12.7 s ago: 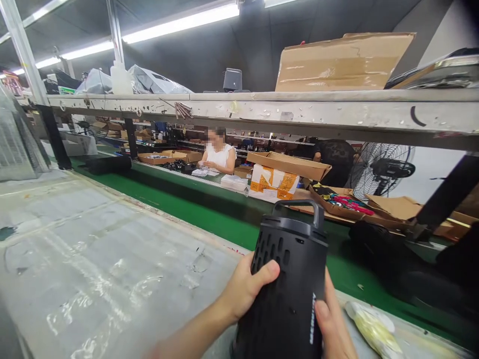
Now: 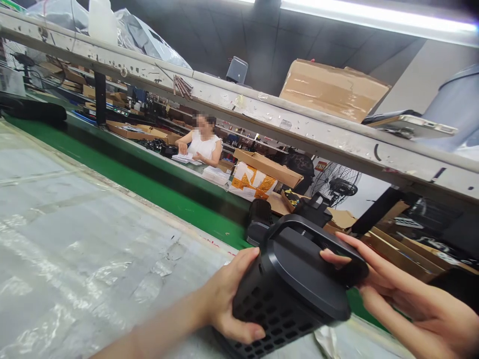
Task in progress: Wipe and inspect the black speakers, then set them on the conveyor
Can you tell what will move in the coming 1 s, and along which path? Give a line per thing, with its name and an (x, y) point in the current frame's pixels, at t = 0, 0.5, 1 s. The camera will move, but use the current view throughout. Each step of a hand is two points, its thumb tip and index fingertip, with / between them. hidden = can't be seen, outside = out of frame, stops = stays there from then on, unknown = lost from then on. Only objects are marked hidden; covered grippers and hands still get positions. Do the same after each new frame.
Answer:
black speaker with handle: (288, 294) (277, 283) (233, 248)
left hand: (259, 346)/(258, 251) (265, 315)/(254, 236) (227, 231)/(223, 214)
right hand: (354, 284)/(345, 239) (336, 257)/(326, 233) (261, 284)/(247, 270)

